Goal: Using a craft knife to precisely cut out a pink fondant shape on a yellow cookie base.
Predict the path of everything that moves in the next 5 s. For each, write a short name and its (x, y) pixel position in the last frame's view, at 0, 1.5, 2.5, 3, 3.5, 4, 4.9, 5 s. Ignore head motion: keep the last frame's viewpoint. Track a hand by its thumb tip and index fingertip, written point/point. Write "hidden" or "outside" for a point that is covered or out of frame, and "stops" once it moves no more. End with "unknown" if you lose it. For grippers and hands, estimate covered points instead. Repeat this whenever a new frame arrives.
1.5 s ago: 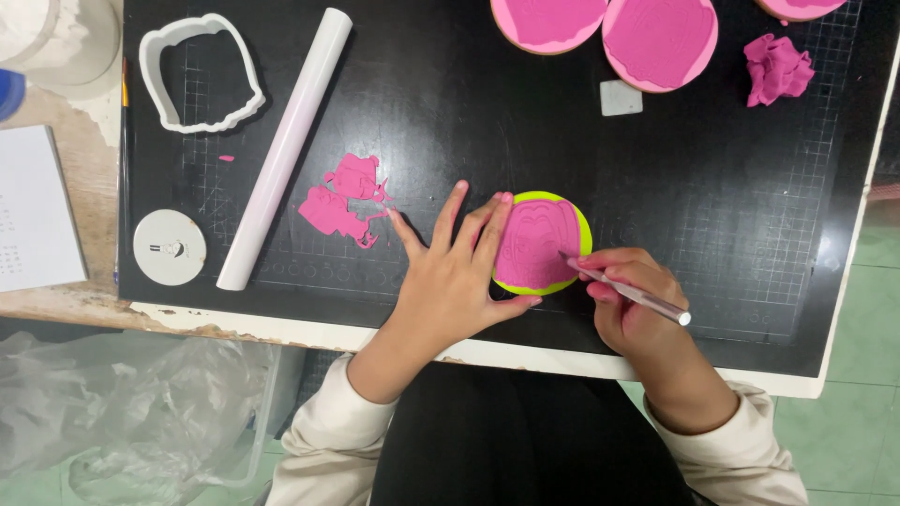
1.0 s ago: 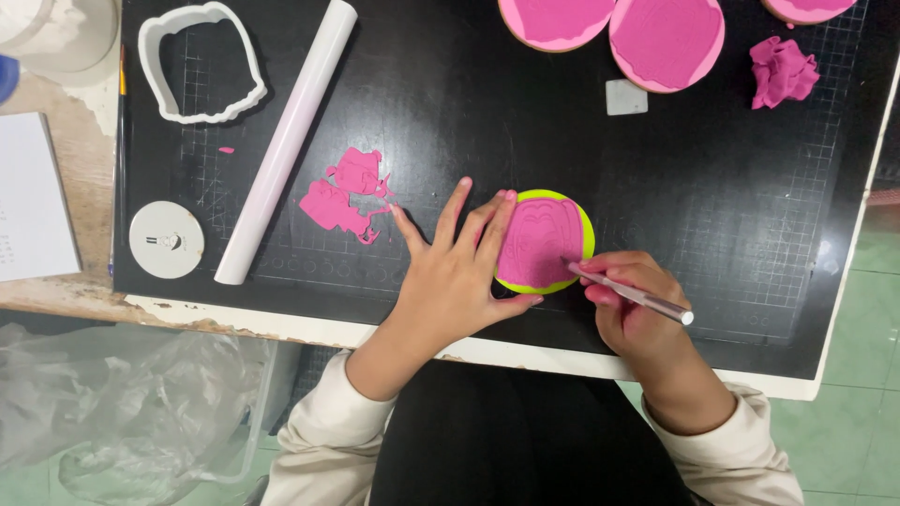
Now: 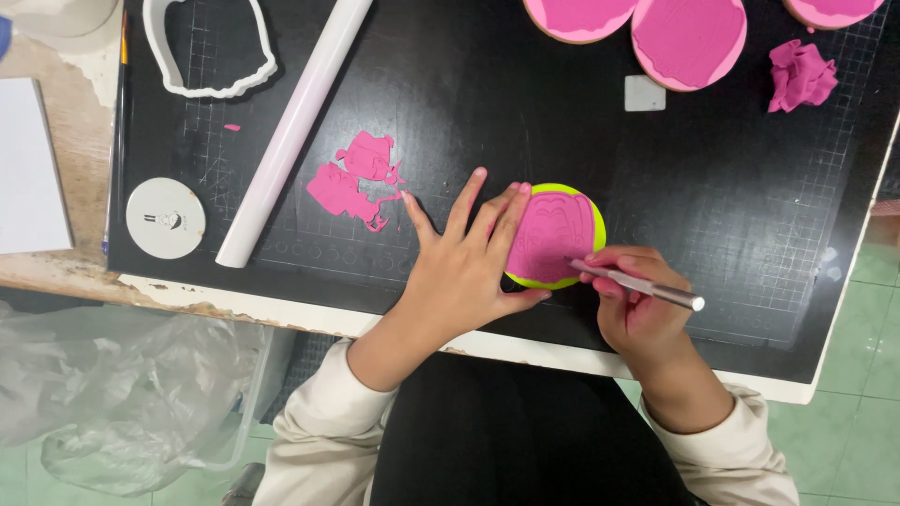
right hand: (595, 282)/(617, 258) (609, 302)/(608, 268) (611, 301)/(611, 268) (606, 299)/(606, 265) (605, 298)/(603, 266) (595, 288)/(615, 266) (586, 289)/(621, 272) (586, 290)/(621, 271)

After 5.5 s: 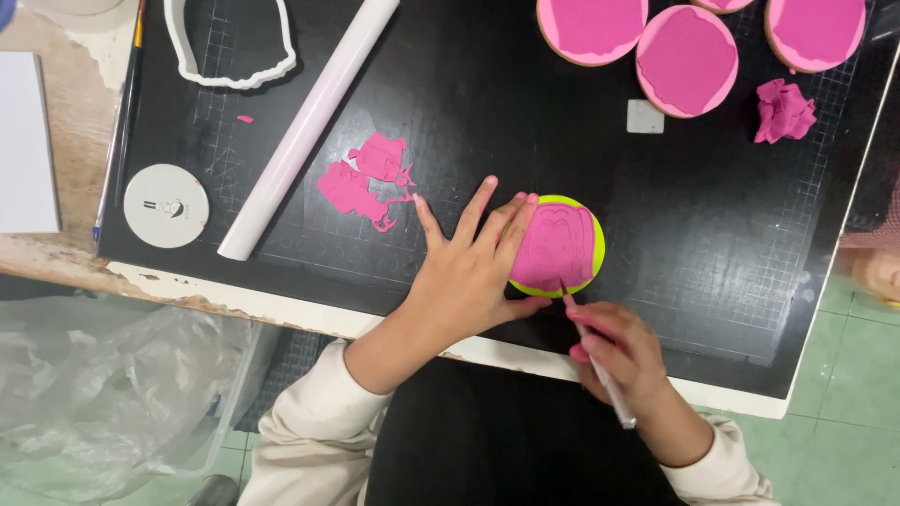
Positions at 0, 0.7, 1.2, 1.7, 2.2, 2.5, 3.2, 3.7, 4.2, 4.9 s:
silver craft knife: (596, 357) (567, 381) (585, 392) (611, 383) (635, 368) (640, 356) (637, 350) (633, 347) (628, 353) (640, 369)
left hand: (536, 306)/(534, 199) (547, 302)/(529, 201) (548, 305)/(529, 204) (548, 305)/(528, 203) (547, 304)/(529, 200) (548, 306)/(530, 200) (548, 305)/(531, 200) (548, 303)/(531, 199) (549, 305)/(529, 204) (554, 302)/(557, 287)
right hand: (571, 348)/(579, 336) (545, 376)/(560, 335) (563, 389)/(565, 341) (609, 383)/(580, 338) (617, 359)/(594, 329) (622, 355)/(707, 347) (623, 354)/(708, 344) (621, 350)/(665, 320) (620, 352)/(623, 329) (620, 371)/(628, 358)

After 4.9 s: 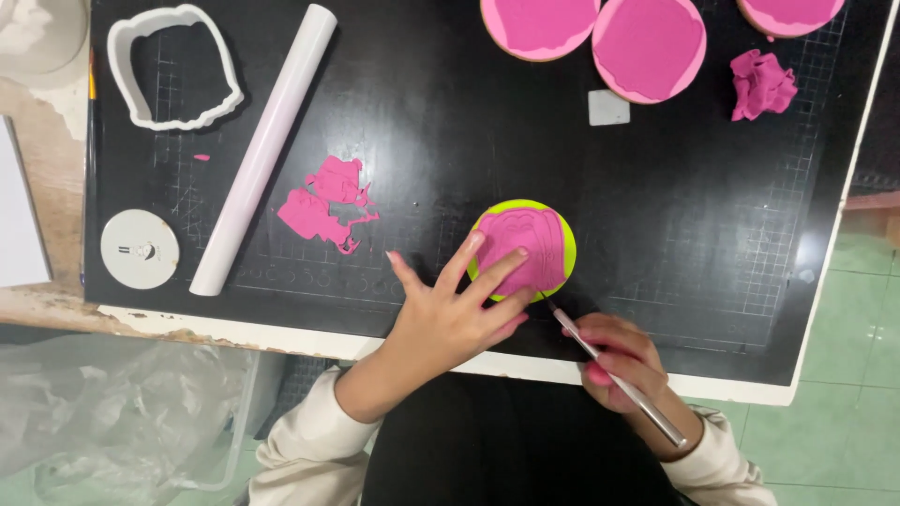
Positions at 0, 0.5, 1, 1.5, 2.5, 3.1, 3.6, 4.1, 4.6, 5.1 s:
silver craft knife: (612, 370) (604, 367) (598, 364) (612, 362) (641, 357) (653, 358) (624, 356) (621, 357) (629, 356) (640, 338)
left hand: (524, 305)/(522, 292) (524, 308)/(526, 292) (519, 305)/(525, 295) (520, 308)/(524, 294) (527, 311)/(530, 290) (538, 339)/(505, 340) (549, 350)/(527, 339) (548, 344)/(525, 336) (547, 339)/(525, 334) (555, 339)/(520, 339)
right hand: (593, 372)/(599, 359) (578, 373)/(583, 358) (573, 372)/(576, 357) (597, 374)/(594, 348) (640, 368)/(627, 344) (615, 341)/(636, 341) (592, 346)/(610, 347) (588, 344)/(605, 348) (596, 343)/(607, 341) (609, 324)/(734, 334)

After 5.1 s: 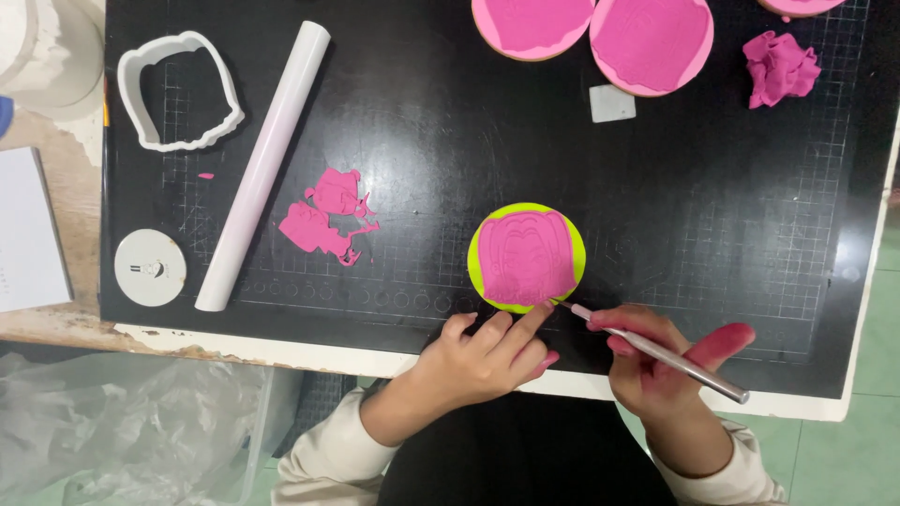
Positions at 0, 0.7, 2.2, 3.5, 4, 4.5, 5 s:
silver craft knife: (651, 349) (649, 353) (628, 343) (634, 349) (634, 349) (632, 348) (616, 305)
left hand: (558, 351)/(521, 352) (555, 354)/(517, 354) (549, 358)/(529, 339) stops
right hand: (619, 334)/(754, 343) (620, 340)/(735, 340) (584, 322)/(601, 303) (593, 341)/(617, 313) (606, 340)/(651, 300) (604, 337)/(628, 295) (590, 304)/(589, 285)

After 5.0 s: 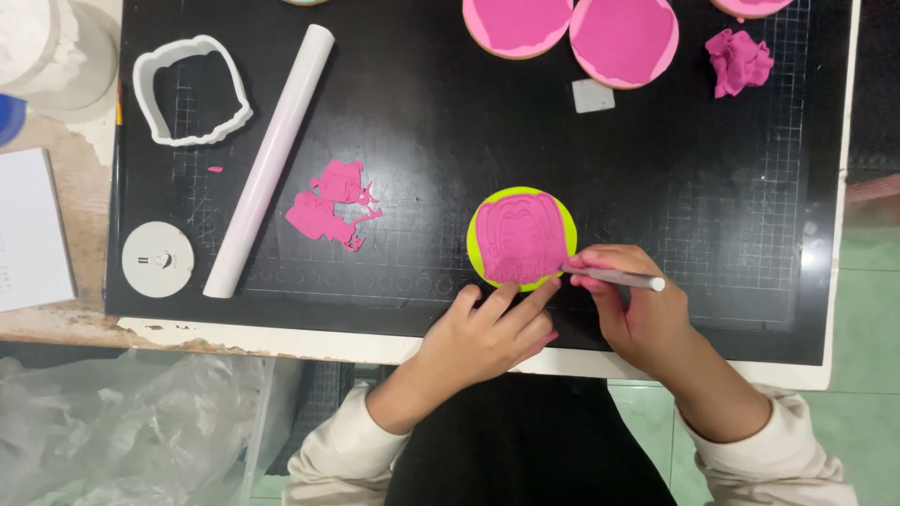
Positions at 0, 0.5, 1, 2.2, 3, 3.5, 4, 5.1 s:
silver craft knife: (612, 275) (622, 278) (626, 275) (625, 298) (628, 306) (634, 307) (633, 304) (628, 294)
right hand: (588, 276)/(586, 259) (595, 278)/(598, 257) (594, 273)/(600, 256) (583, 293)/(610, 284) (588, 309)/(611, 291) (598, 311)/(609, 282) (601, 310)/(610, 267) (603, 292)/(631, 257)

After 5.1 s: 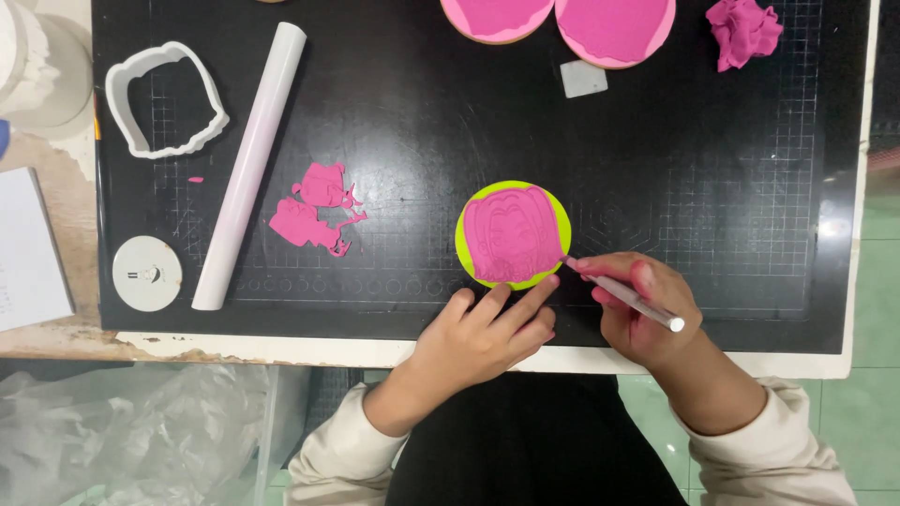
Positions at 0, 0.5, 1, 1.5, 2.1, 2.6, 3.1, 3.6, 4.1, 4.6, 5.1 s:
silver craft knife: (622, 291) (624, 292) (630, 294) (635, 300) (634, 298) (638, 299) (644, 305) (621, 296) (649, 316) (620, 129) (603, 174)
left hand: (549, 327)/(540, 313) (549, 328)/(542, 314) (546, 328)/(543, 314) (548, 330)/(543, 315) (547, 331)/(542, 314) (549, 334)/(544, 318) (552, 335)/(551, 319) (546, 330)/(536, 321) (476, 304)/(475, 295) (487, 285)/(467, 251) (480, 283)/(461, 252)
right hand: (596, 288)/(622, 251) (602, 290)/(633, 257) (601, 293)/(638, 279) (598, 299)/(638, 292) (600, 297)/(638, 286) (606, 301)/(640, 287) (622, 308)/(646, 291) (591, 293)/(620, 283) (617, 307)/(655, 305) (595, 138)/(654, 60) (575, 188)/(628, 115)

